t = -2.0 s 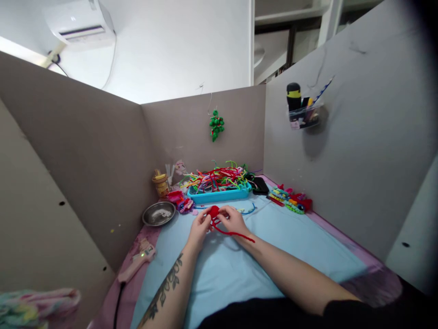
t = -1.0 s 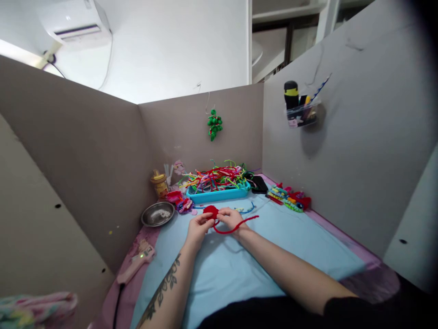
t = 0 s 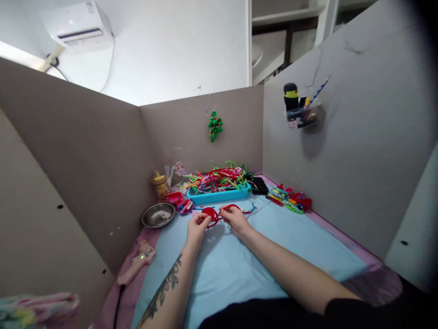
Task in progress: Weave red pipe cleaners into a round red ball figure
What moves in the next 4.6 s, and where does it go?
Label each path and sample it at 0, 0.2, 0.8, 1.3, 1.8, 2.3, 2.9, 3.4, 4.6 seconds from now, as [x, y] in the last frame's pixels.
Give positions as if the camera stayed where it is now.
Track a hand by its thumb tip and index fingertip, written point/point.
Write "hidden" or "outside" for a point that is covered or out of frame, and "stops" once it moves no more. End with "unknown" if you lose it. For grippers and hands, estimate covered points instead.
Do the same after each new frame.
right hand: [220, 211]/[219, 211] [216, 217]/[218, 214] [218, 211]/[220, 219] [215, 215]/[214, 218] [215, 215]/[215, 218] [216, 215]/[215, 217] [217, 214]/[219, 217] stops

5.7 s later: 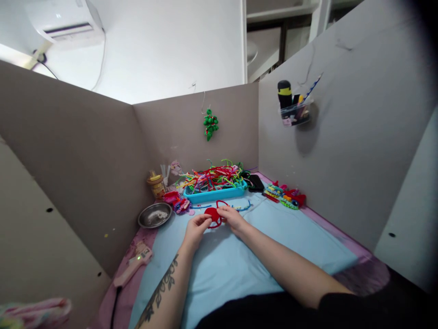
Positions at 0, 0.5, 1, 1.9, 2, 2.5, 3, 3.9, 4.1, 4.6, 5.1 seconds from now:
red woven pipe cleaner ball: [212, 215] [213, 210] [207, 211] [191, 208] [191, 207] [189, 192] [224, 183] [221, 178] [218, 179] [203, 179] [208, 184]
left hand: [212, 220]/[212, 217] [212, 220]/[210, 210] [211, 219]/[210, 214] [192, 210]/[189, 208] [192, 210]/[189, 208] [191, 192]/[187, 192] [223, 181]/[222, 182] [223, 184]/[221, 183] [220, 186]/[218, 185] [208, 183]/[205, 184] [206, 185]/[203, 187]

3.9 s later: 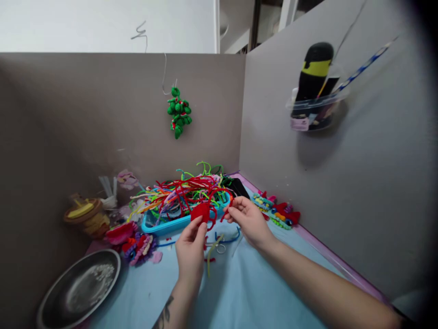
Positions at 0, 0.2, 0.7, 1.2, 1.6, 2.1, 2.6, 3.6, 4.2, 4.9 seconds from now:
red woven pipe cleaner ball: [202, 213] [196, 213] [171, 212] [180, 221] [171, 227] [183, 201] [190, 194] [187, 192] [200, 193] [200, 194]
left hand: [206, 224]/[202, 217] [200, 226]/[196, 220] [180, 220]/[175, 219] [178, 227]/[172, 224] [168, 234]/[165, 229] [185, 207]/[184, 204] [193, 203]/[193, 201] [191, 200]/[189, 197] [202, 202]/[200, 198] [204, 204]/[200, 199]
right hand: [227, 208]/[232, 209] [213, 205]/[217, 205] [182, 208]/[186, 205] [188, 235]/[180, 233] [179, 246]/[169, 245] [189, 218]/[186, 221] [196, 219]/[193, 222] [197, 257]/[195, 259] [209, 199]/[203, 200] [209, 198]/[207, 198]

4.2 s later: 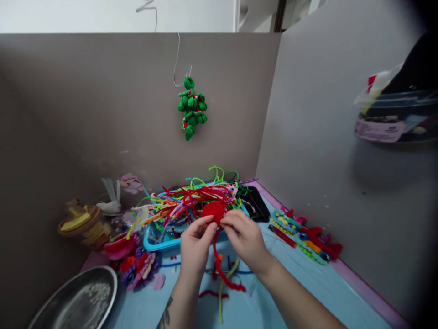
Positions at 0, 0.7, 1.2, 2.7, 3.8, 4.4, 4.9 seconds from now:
left hand: [216, 225]/[213, 218] [218, 227]/[213, 219] [216, 225]/[212, 218] [214, 225]/[214, 220] [216, 228]/[213, 211] [218, 227]/[216, 218] [215, 225]/[207, 210]
right hand: [226, 223]/[218, 224] [225, 221]/[222, 220] [226, 221]/[220, 221] [221, 221]/[221, 220] [224, 218]/[222, 224] [226, 216]/[225, 215] [227, 213]/[229, 223]

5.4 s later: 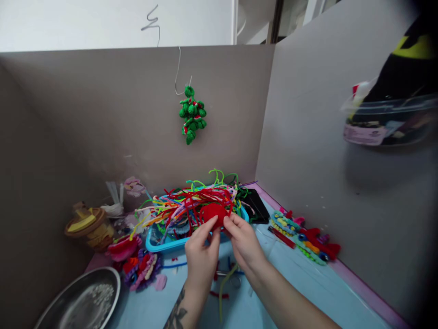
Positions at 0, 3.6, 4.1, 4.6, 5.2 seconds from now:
red woven pipe cleaner ball: [215, 216] [219, 214] [219, 213] [226, 207] [211, 218]
right hand: [224, 217]/[223, 224] [227, 218]/[223, 214] [227, 217]/[224, 214] [234, 211]/[230, 209] [218, 222]/[217, 225]

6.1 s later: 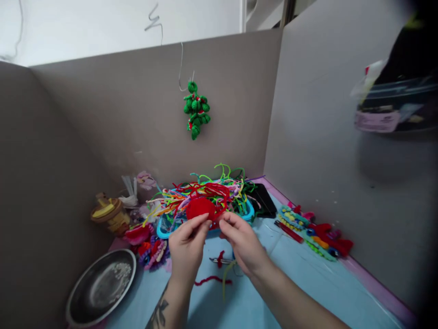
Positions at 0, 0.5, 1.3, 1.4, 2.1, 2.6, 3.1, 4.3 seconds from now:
red woven pipe cleaner ball: [201, 211] [185, 205] [180, 208] [183, 207] [187, 209] [188, 207] [184, 205] [189, 206]
left hand: [207, 223]/[207, 216] [182, 212]/[181, 207] [182, 213]/[181, 208] [184, 213]/[184, 208] [189, 215]/[190, 209] [189, 213]/[189, 206] [181, 210]/[176, 203] [186, 210]/[183, 204]
right hand: [219, 221]/[221, 226] [214, 209]/[206, 208] [211, 205]/[205, 205] [210, 206]/[206, 199] [202, 214]/[201, 214] [195, 221]/[193, 210] [203, 225]/[188, 220] [190, 232]/[181, 239]

